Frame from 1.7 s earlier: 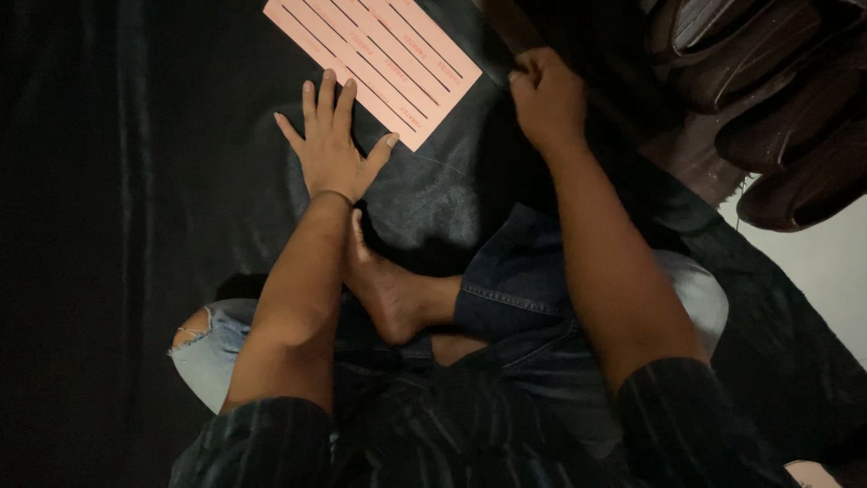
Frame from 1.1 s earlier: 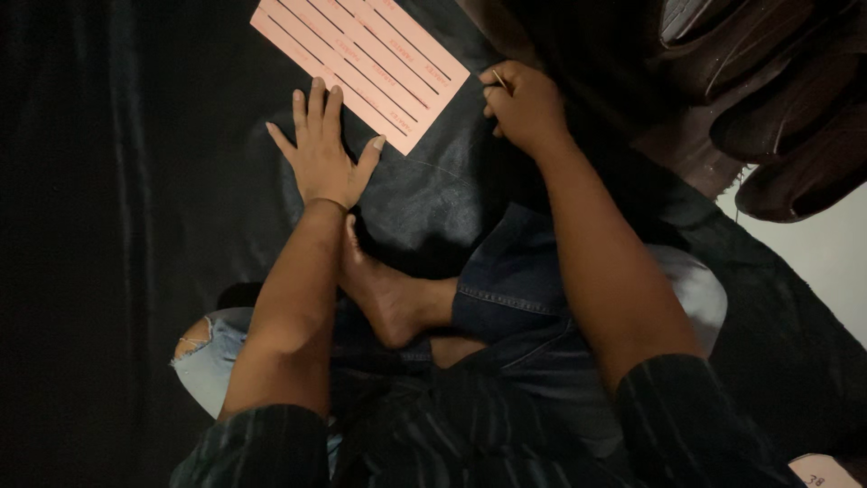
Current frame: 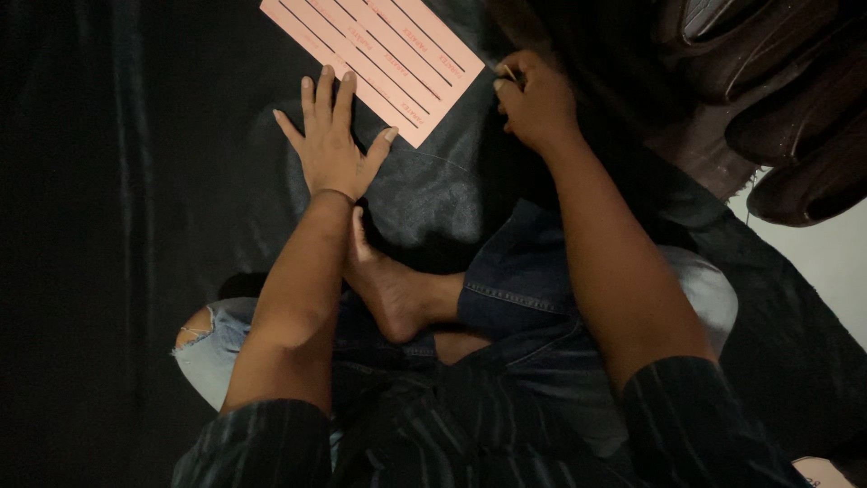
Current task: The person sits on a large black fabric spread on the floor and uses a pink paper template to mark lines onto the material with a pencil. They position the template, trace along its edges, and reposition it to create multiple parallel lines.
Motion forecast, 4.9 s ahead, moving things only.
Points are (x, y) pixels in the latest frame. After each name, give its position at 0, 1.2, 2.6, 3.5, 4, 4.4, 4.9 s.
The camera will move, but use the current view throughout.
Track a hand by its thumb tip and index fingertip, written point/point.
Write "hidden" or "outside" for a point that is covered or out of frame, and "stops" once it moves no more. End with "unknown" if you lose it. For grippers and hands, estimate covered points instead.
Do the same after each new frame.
short thin yellow pencil: (511, 75) (500, 80) (502, 81) (497, 83) stops
right hand: (497, 83)/(498, 70) (483, 90)/(481, 69) (485, 89)/(481, 71) (481, 89)/(477, 72) stops

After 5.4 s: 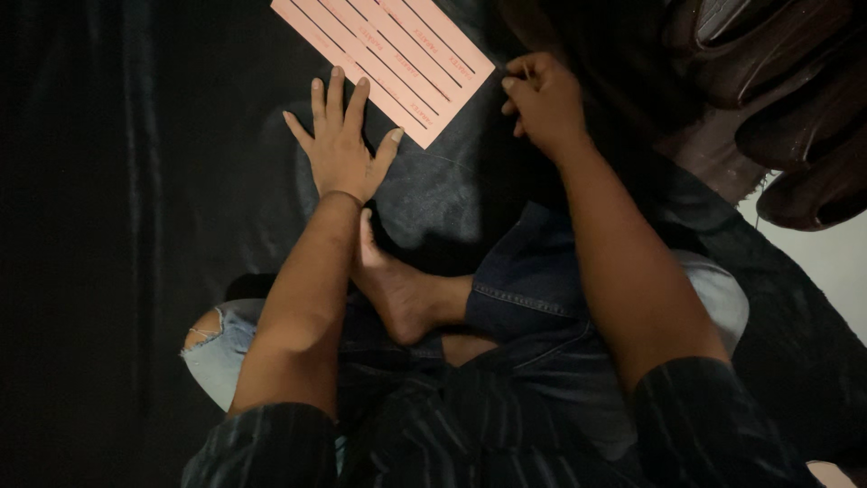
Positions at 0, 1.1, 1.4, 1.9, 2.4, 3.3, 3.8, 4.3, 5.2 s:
short thin yellow pencil: (526, 73) (528, 65) (524, 58) (534, 117) (511, 153) (480, 105) (470, 109) (464, 112) (470, 105)
left hand: (402, 132)/(363, 82) (399, 134)/(355, 80) (362, 152)/(323, 111) (371, 210)/(344, 182) (372, 207)/(346, 179) (378, 216)/(358, 184) (377, 218)/(358, 188) (375, 219)/(358, 188) (373, 222)/(366, 209)
right hand: (506, 80)/(508, 68) (513, 76)/(514, 66) (514, 70)/(508, 62) (527, 130)/(517, 115) (503, 166)/(507, 151) (466, 124)/(474, 89) (458, 130)/(463, 88) (454, 134)/(458, 84) (457, 133)/(466, 90)

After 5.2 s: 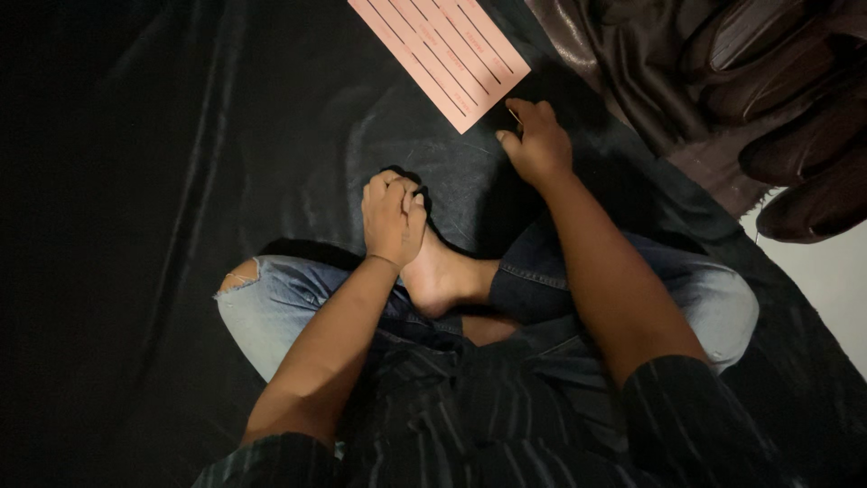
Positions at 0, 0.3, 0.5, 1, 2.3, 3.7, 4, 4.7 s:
short thin yellow pencil: (515, 117) (504, 123) (506, 120) (500, 119) (502, 122) (511, 119) (519, 91) hidden
left hand: (420, 202)/(416, 189) (421, 202)/(416, 189) (420, 201)/(415, 186) (423, 201)/(417, 187) (442, 207)/(435, 207) (436, 115)/(403, 62) (437, 118)/(399, 66) (411, 107)/(402, 69)
right hand: (500, 138)/(513, 104) (494, 139)/(502, 108) (494, 142)/(501, 107) (493, 142)/(496, 100) (495, 143)/(488, 87) (498, 133)/(528, 71) (504, 96)/(522, 71) (498, 95)/(521, 68)

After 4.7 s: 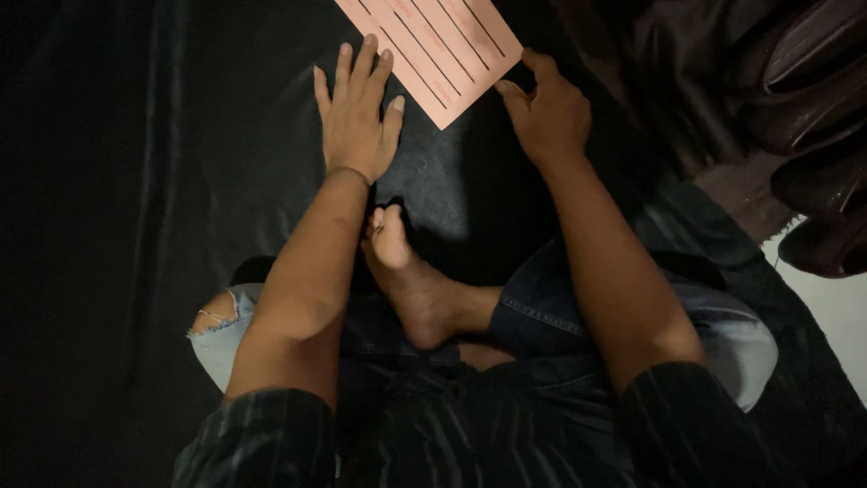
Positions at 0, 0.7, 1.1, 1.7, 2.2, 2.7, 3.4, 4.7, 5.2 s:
left hand: (397, 103)/(386, 55) (400, 98)/(383, 48) (421, 104)/(384, 47) (435, 110)/(386, 50) (433, 107)/(386, 48) (432, 108)/(385, 49) (431, 108)/(385, 49) (401, 97)/(384, 47) (399, 95)/(386, 47)
right hand: (501, 87)/(528, 53) (502, 89)/(528, 45) (505, 89)/(530, 46) (516, 79)/(532, 46) stops

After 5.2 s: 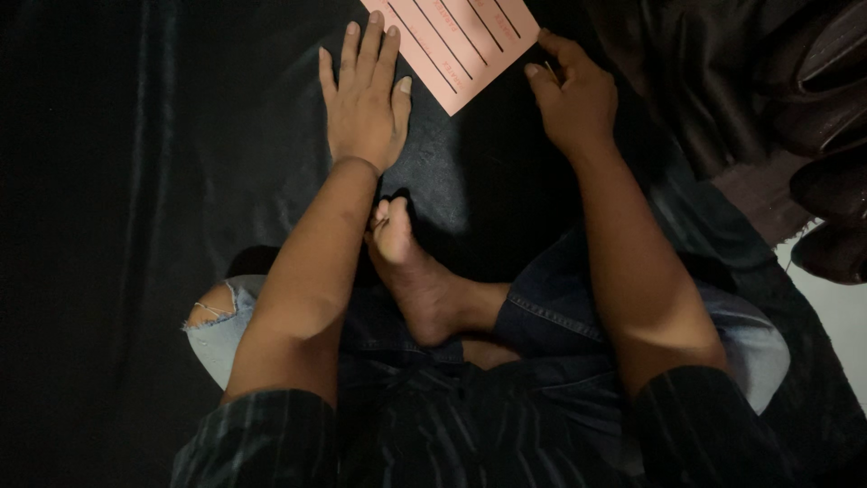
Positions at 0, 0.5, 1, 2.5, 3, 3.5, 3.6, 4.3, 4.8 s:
pink rectangular slotted paper template: (427, 3) (427, 3) (427, 3) (427, 3) (427, 3) outside outside outside outside
short thin yellow pencil: (550, 69) (548, 68) (575, 98) outside (857, 265) (486, 95) (487, 88) (496, 103) (447, 15)
left hand: (405, 82)/(392, 30) (434, 94)/(393, 31) (426, 131)/(390, 63) (378, 193)/(365, 173) (399, 189)/(390, 173) (392, 141)/(384, 118) (387, 123)/(379, 95) (445, 77)/(428, 15) (513, 105)/(497, 73)
right hand: (532, 70)/(544, 35) (529, 69)/(545, 30) (555, 107)/(561, 89) outside (847, 277)/(852, 268) (485, 115)/(483, 66) (488, 106)/(484, 62) (492, 113)/(491, 72) (453, 11)/(456, 7)

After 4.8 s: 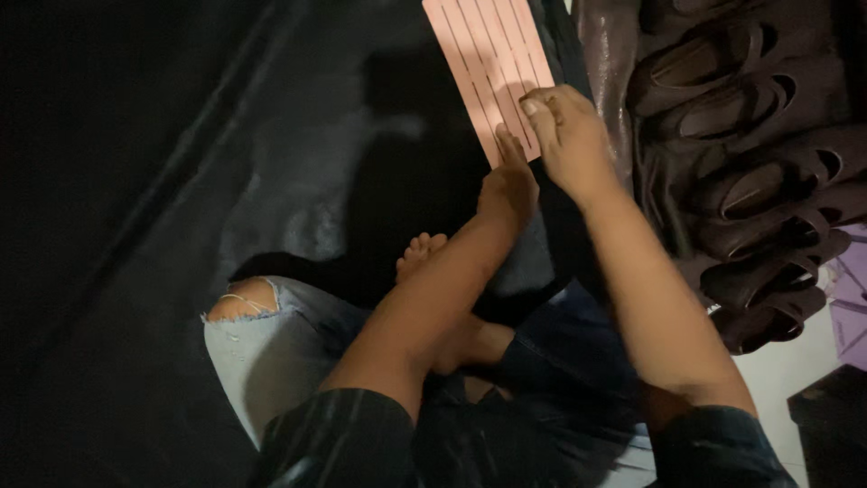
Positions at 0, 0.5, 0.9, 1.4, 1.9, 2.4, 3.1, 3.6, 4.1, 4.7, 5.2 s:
short thin yellow pencil: (526, 111) (498, 157) (495, 152) (480, 111) (459, 58) (442, 15) outside outside (521, 2) (544, 35) (575, 125)
left hand: (525, 184)/(514, 157) (537, 181)/(533, 176) (531, 185)/(525, 188) (519, 178)/(510, 154) (517, 151)/(515, 147) (497, 157)/(498, 123) (486, 162)/(508, 96) (501, 157)/(513, 93) (505, 164)/(525, 107) (508, 158)/(541, 115) (506, 151)/(541, 121)
right hand: (534, 110)/(531, 108) (499, 153)/(502, 148) (499, 144)/(497, 142) (484, 102)/(482, 98) (464, 49)/(466, 47) outside/(453, 3) outside outside unknown

